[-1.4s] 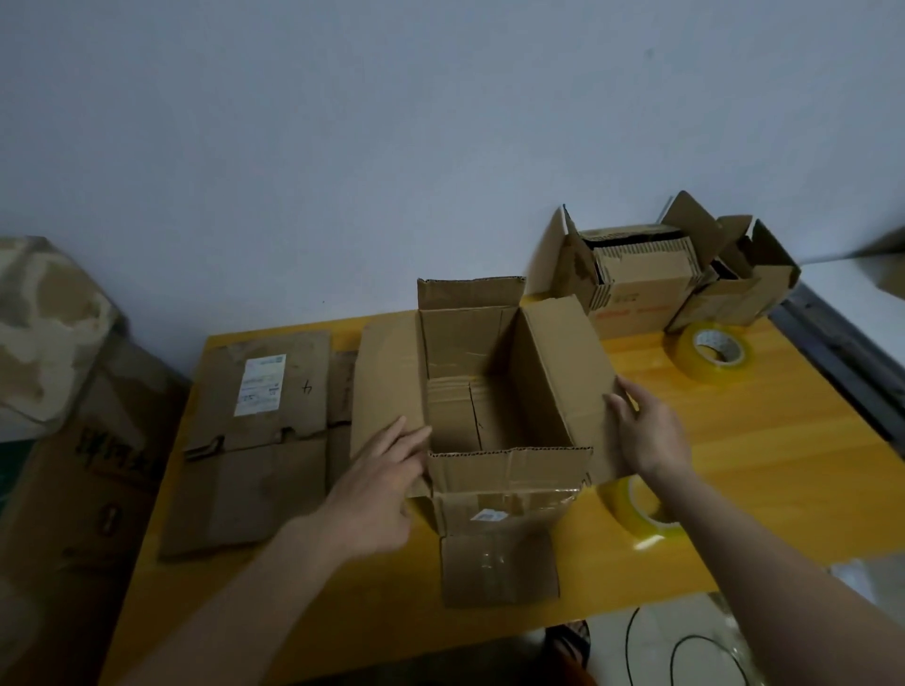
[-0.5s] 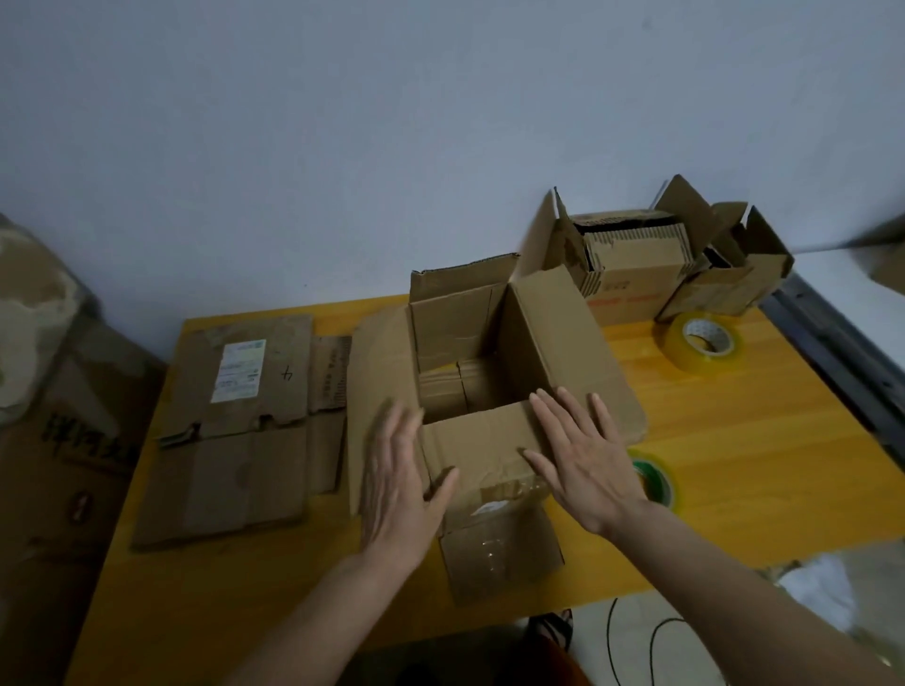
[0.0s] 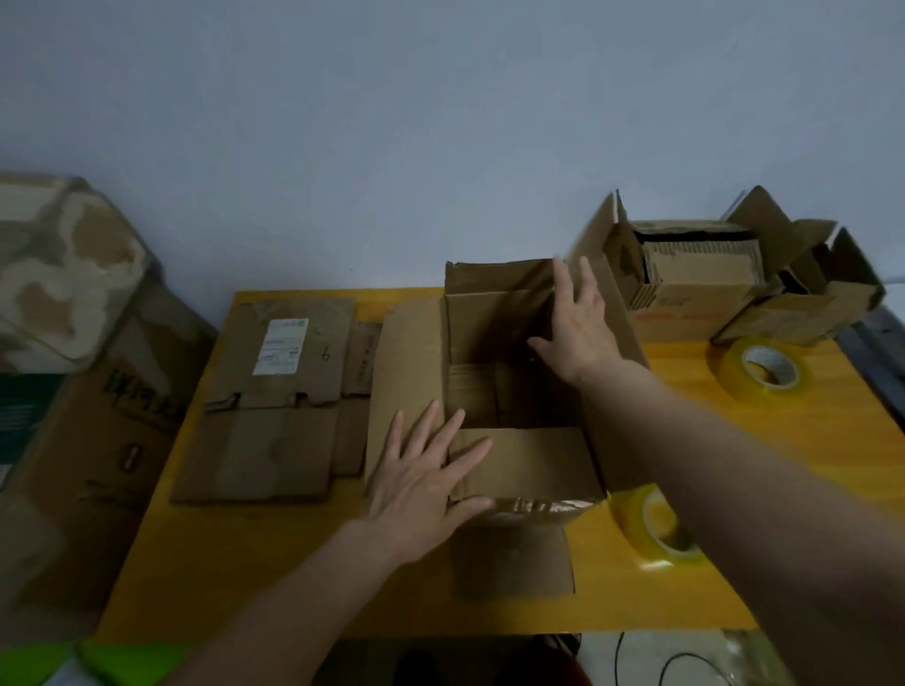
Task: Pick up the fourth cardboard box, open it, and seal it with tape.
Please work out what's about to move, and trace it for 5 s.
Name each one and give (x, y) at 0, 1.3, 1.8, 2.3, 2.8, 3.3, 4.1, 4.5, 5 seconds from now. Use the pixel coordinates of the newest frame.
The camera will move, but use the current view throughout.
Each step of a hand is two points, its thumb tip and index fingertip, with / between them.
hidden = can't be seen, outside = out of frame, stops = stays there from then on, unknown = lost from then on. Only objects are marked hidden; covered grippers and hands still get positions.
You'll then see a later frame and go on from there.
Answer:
brown cardboard box: (506, 403) (511, 419) (489, 454) (520, 456) (559, 456) (552, 461) stops
yellow tape roll with green core: (662, 523) (662, 523) (662, 523) (699, 506) (759, 381) (637, 432) (538, 458) (533, 423) (525, 417)
left hand: (492, 496)/(489, 432) (506, 513)/(490, 423) (469, 520)/(523, 429) (547, 563)/(562, 442) (652, 522)/(597, 413) (529, 497)/(468, 410) (488, 390)/(488, 403) (463, 401)/(467, 406) (460, 406)/(464, 411)
right hand: (533, 340)/(559, 257) (550, 408)/(554, 386) (559, 464)/(536, 437) (685, 551)/(670, 507) (748, 399)/(746, 385) (643, 425)/(630, 426) (533, 465)/(547, 405) (552, 422)/(564, 386) (546, 418)/(564, 386)

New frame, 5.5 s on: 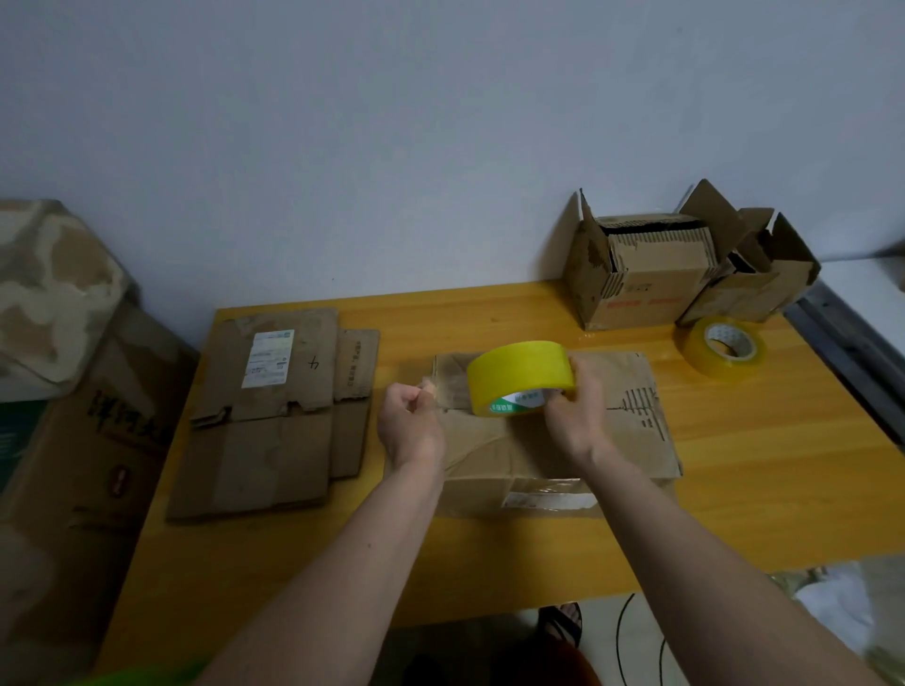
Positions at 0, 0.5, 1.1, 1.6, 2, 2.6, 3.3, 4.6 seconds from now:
brown cardboard box: (544, 438) (544, 438) (544, 438) (550, 430) (556, 427) (551, 426) (552, 427) (579, 417)
yellow tape roll with green core: (520, 379) (507, 385) (495, 387) (501, 390) (504, 387) (578, 389) (639, 370) (723, 373)
left hand: (422, 384)/(423, 400) (384, 406)/(391, 409) (418, 423)/(414, 432) (508, 471)/(437, 370) (507, 488)/(446, 371) (519, 479)/(460, 369) (522, 478)/(464, 372) (540, 476)/(493, 375)
right hand: (546, 389)/(548, 349) (532, 394)/(536, 348) (526, 398)/(523, 355) (520, 395)/(527, 368) (532, 393)/(531, 360) (596, 382)/(596, 366) (677, 382)/(670, 334) (767, 386)/(758, 335)

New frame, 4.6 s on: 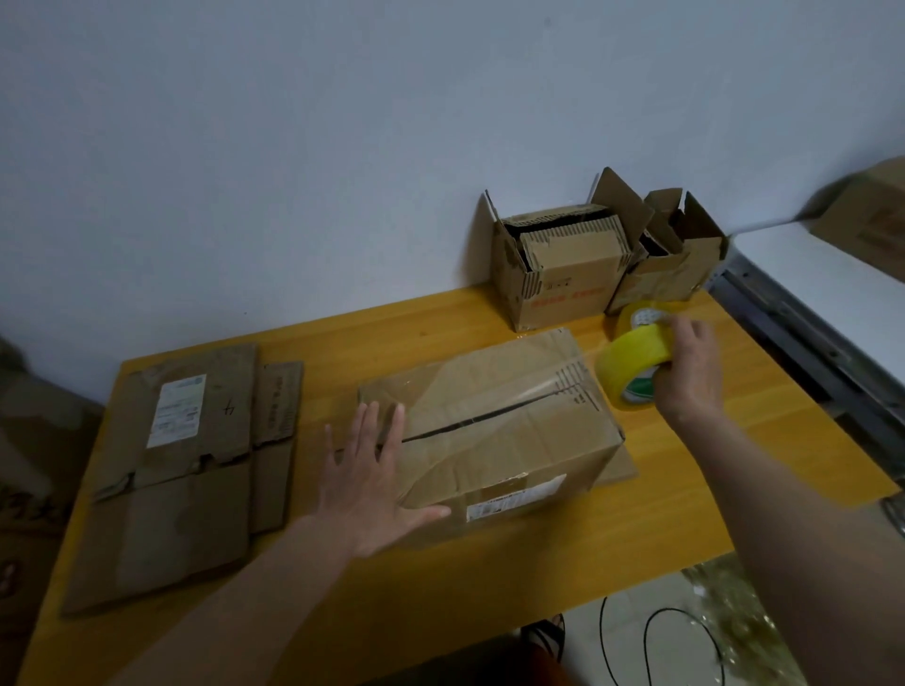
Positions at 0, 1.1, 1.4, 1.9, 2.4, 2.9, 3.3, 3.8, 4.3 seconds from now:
brown cardboard box: (488, 436) (421, 393) (420, 386) (415, 384) (425, 362) (443, 401) (442, 425) stops
yellow tape roll with green core: (636, 365) (449, 520) (440, 519) (447, 516) (456, 493) (456, 493) (456, 493) (450, 490) (451, 482)
small white box cutter: hidden (527, 383) (527, 383) (527, 383) (536, 375) (529, 385) (526, 453) (466, 421) (456, 430)
left hand: (452, 508)/(396, 403) (377, 468)/(452, 417) (380, 461)/(447, 411) (429, 450)/(438, 400) (469, 424)/(452, 376) (453, 411)/(437, 389) (430, 426)/(373, 419) (444, 437)/(432, 433) (433, 424)/(432, 421)
right hand: (679, 373)/(664, 321) (453, 510)/(444, 513) (441, 509)/(441, 516) (449, 503)/(452, 509) (541, 394)/(535, 384) (531, 382)/(527, 378) (511, 445)/(511, 434) (456, 408)/(461, 407) (446, 418)/(444, 412)

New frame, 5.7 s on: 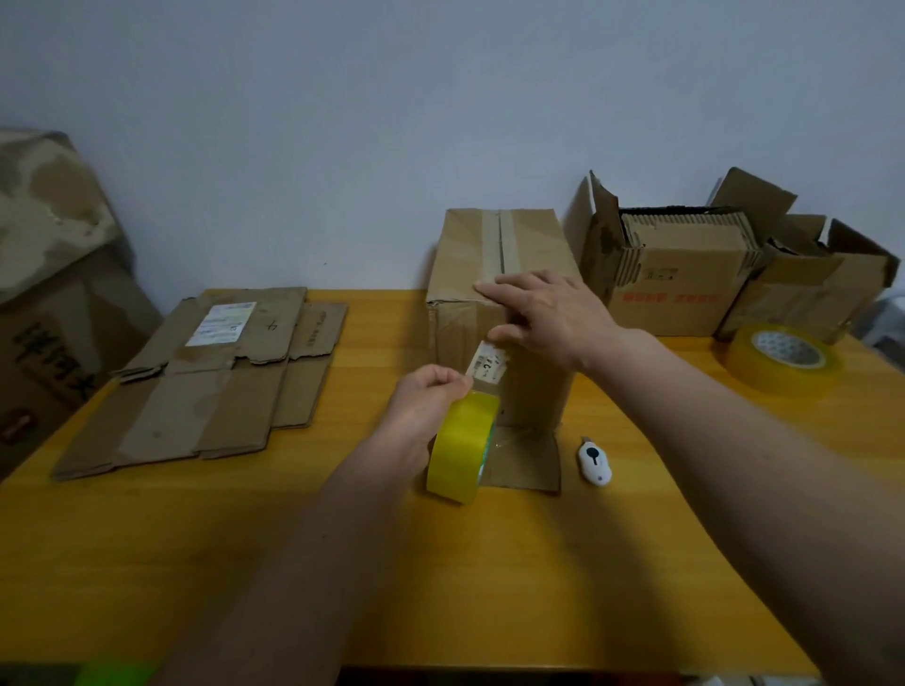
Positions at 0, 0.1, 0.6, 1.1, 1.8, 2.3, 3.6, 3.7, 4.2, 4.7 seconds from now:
brown cardboard box: (502, 328) (503, 329) (513, 331) (513, 331) (513, 331) (513, 331) (514, 333) (511, 332) (486, 338) (477, 367)
yellow tape roll with green core: (462, 447) (470, 443) (494, 458) (494, 474) (502, 477) (504, 472) (711, 482) (703, 498) stops
left hand: (473, 381)/(469, 386) (472, 377)/(470, 383) (488, 407)/(488, 399) (497, 432)/(484, 419) (498, 433)/(491, 406) (486, 419)/(487, 425) (530, 336)/(519, 281) (524, 342)/(513, 295) (486, 337)/(483, 310) (484, 395)/(474, 347)
right hand: (485, 327)/(475, 276) (492, 341)/(476, 275) (509, 404)/(505, 403) (501, 417)/(511, 424) (493, 414)/(508, 418) (516, 397)/(493, 410) (685, 490)/(666, 421) (659, 454)/(659, 402) (497, 341)/(500, 293) (475, 324)/(458, 318)

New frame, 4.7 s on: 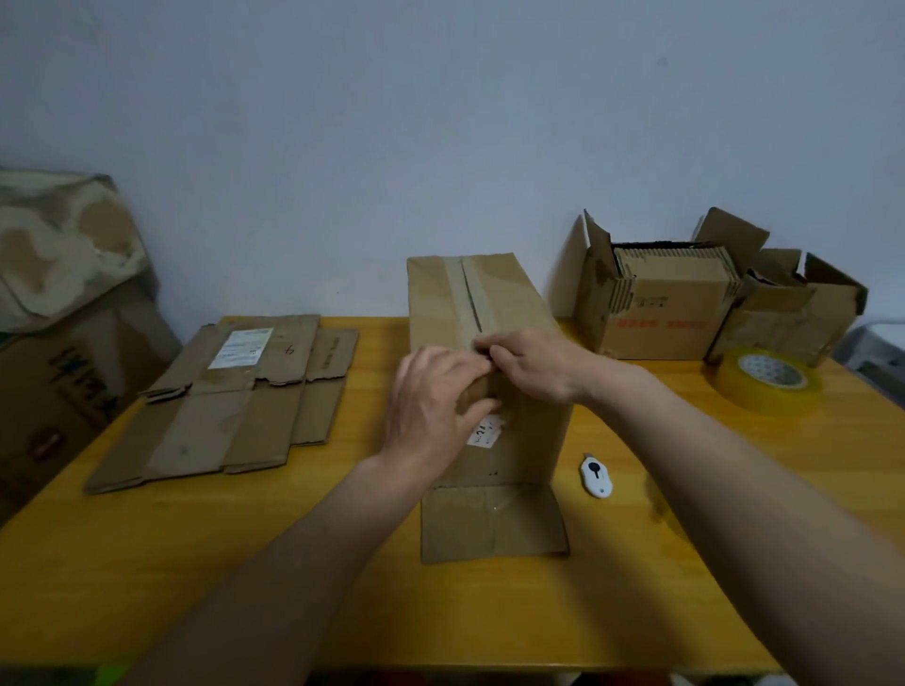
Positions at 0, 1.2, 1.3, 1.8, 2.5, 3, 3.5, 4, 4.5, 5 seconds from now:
yellow tape roll with green core: (676, 502) (676, 502) (676, 502) (676, 502) (676, 502) (676, 502) (702, 500) (642, 446) (668, 432) (670, 411)
left hand: (495, 409)/(486, 366) (508, 412)/(485, 362) (506, 402)/(483, 361) (511, 405)/(485, 369) (518, 412)/(503, 364) (610, 503)/(624, 491) (673, 516)/(661, 497) (567, 437)/(576, 445) (512, 429)/(515, 433) (448, 396)/(446, 421)
right hand: (486, 345)/(470, 341) (455, 260)/(478, 280) (452, 255)/(477, 275) (463, 303)/(471, 288) (528, 342)/(508, 297) (679, 448)/(672, 410) (703, 535)/(693, 499) (667, 475)/(700, 418) (667, 435)/(676, 409) (684, 416)/(687, 390)

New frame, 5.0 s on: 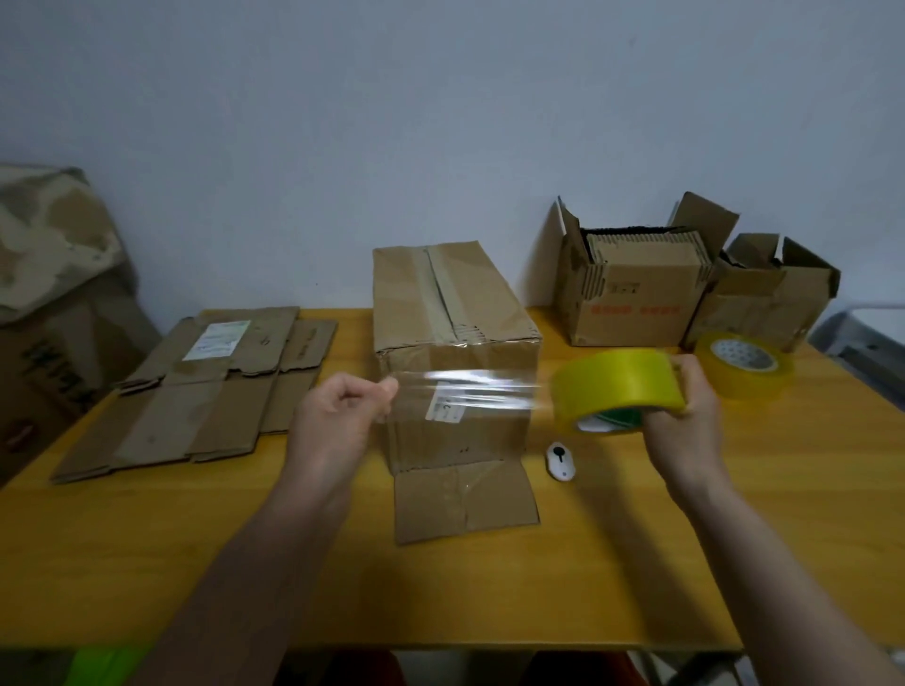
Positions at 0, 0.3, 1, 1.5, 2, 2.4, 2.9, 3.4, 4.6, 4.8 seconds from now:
brown cardboard box: (455, 368) (455, 368) (455, 368) (447, 361) (400, 357) (405, 338) (476, 331) stops
yellow tape roll with green core: (618, 390) (626, 345) (602, 330) (583, 360) (502, 383) (413, 398) (413, 398) (413, 398) (418, 447) (418, 446)
small white box cutter: (560, 461) (560, 461) (560, 461) (560, 461) (560, 461) (558, 461) (531, 365) (414, 307) (414, 300) (426, 289)
left hand: (394, 377)/(391, 401) (383, 329)/(378, 365) (364, 327)/(359, 353) (361, 345)/(356, 373) (386, 318)/(352, 327) (435, 344)/(437, 315) (412, 346)/(439, 327) (396, 310)/(352, 315) (419, 380)/(406, 363) (417, 377)/(406, 349)
right hand: (638, 396)/(637, 369) (650, 351)/(646, 318) (639, 328)/(633, 302) (604, 358)/(602, 349) (509, 385)/(506, 362) (549, 435)/(569, 440) (523, 353)/(524, 375) (406, 298)/(423, 327) (410, 299)/(419, 293) (422, 291)/(436, 283)

